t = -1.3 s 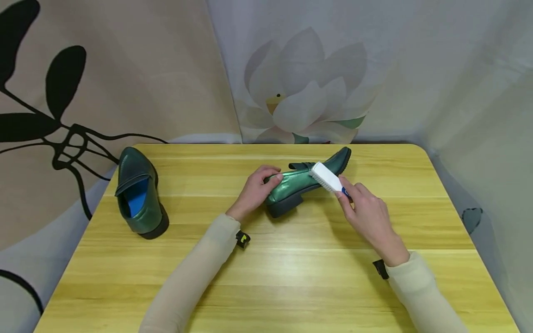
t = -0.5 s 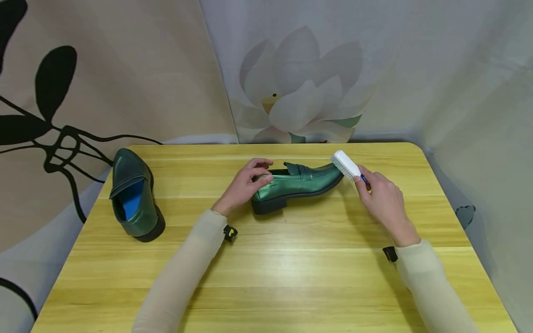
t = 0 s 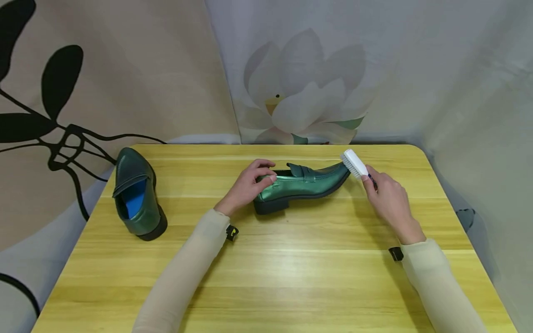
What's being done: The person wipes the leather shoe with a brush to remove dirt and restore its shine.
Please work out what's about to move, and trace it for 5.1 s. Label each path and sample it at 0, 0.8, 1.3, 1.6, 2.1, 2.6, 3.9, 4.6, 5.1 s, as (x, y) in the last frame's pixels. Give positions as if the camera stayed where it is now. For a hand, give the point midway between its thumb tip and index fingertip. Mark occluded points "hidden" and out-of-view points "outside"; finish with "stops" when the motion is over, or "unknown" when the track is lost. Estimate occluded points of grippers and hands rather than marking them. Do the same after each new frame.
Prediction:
green leather loafer: (300, 184) (299, 182) (299, 181) (299, 181) (300, 181) (300, 182) (301, 179) (299, 170) (299, 183)
white shoe brush with blue handle: (357, 167) (360, 168) (341, 186) (339, 187) (331, 191) (352, 174) (345, 175) (315, 189) (307, 173)
right hand: (360, 171) (362, 172) (344, 193) (343, 194) (336, 197) (355, 181) (348, 181) (320, 194) (310, 178)

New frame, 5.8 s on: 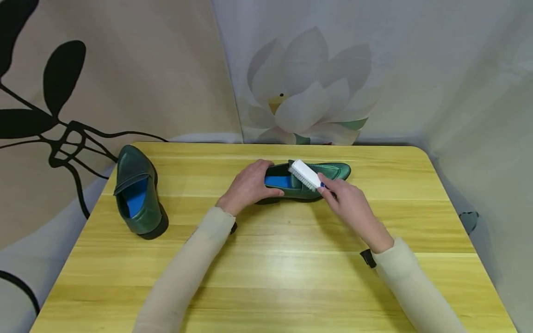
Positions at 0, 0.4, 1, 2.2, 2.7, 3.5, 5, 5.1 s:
white shoe brush with blue handle: (309, 178) (310, 183) (308, 174) (308, 163) (315, 180) (307, 162) (318, 174) (322, 174)
right hand: (314, 182) (315, 187) (313, 177) (310, 167) (318, 187) (309, 169) (321, 179) (326, 180)

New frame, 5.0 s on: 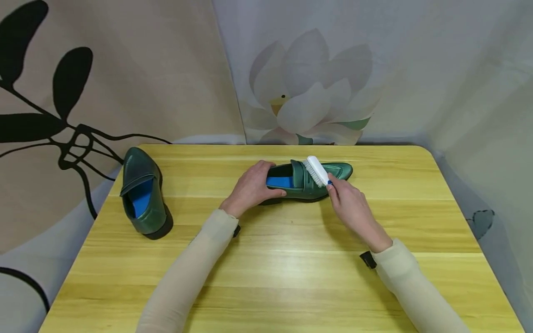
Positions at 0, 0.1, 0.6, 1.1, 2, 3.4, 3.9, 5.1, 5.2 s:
white shoe brush with blue handle: (320, 174) (324, 174) (343, 173) (342, 178) (350, 170) (333, 173) (349, 171) (358, 173) (358, 173)
right hand: (324, 179) (329, 180) (345, 179) (345, 184) (351, 176) (336, 179) (352, 177) (361, 178) (361, 178)

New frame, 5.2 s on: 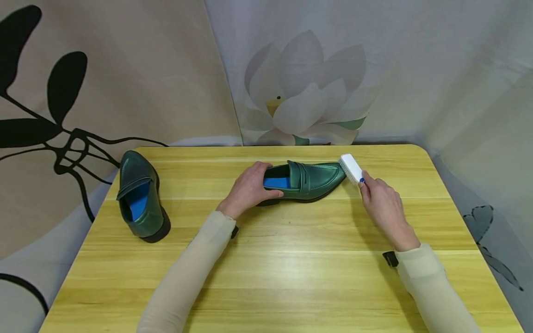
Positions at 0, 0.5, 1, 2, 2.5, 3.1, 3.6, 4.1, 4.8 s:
green leather loafer: (298, 182) (298, 183) (299, 182) (300, 162) (301, 162) (301, 168) (300, 178) (302, 181) (305, 180)
white shoe brush with blue handle: (354, 172) (355, 167) (354, 166) (364, 162) (364, 162) (360, 163) (359, 167) (358, 171) (360, 172)
left hand: (273, 180) (273, 180) (273, 183) (273, 167) (273, 167) (277, 176) (272, 185) (264, 186) (270, 183)
right hand: (357, 177) (358, 174) (358, 174) (366, 171) (367, 171) (363, 171) (362, 176) (362, 180) (362, 180)

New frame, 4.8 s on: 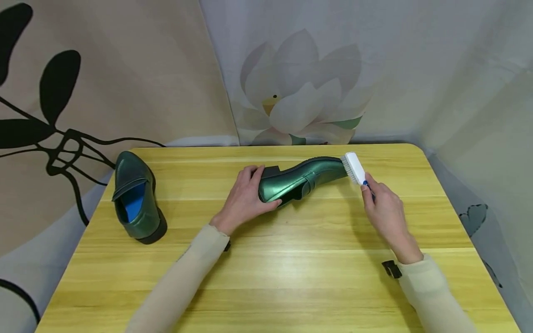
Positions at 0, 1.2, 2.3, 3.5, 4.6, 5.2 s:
white shoe brush with blue handle: (356, 171) (333, 171) (310, 172) (329, 169) (291, 188) (290, 182)
right hand: (359, 180) (341, 178) (318, 173) (334, 176) (301, 191) (300, 186)

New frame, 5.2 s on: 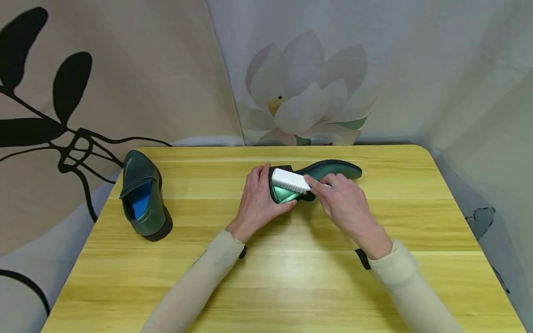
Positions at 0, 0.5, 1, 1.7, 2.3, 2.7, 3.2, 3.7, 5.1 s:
green leather loafer: (312, 173) (308, 187) (308, 186) (312, 181) (312, 181) (310, 185) (309, 185) (309, 185) (313, 175)
white shoe brush with blue handle: (294, 182) (306, 174) (300, 172) (346, 163) (337, 165) (312, 173) (320, 173) (322, 175) (305, 187)
right hand: (303, 185) (312, 178) (308, 177) (353, 168) (345, 169) (319, 175) (328, 176) (331, 177) (315, 190)

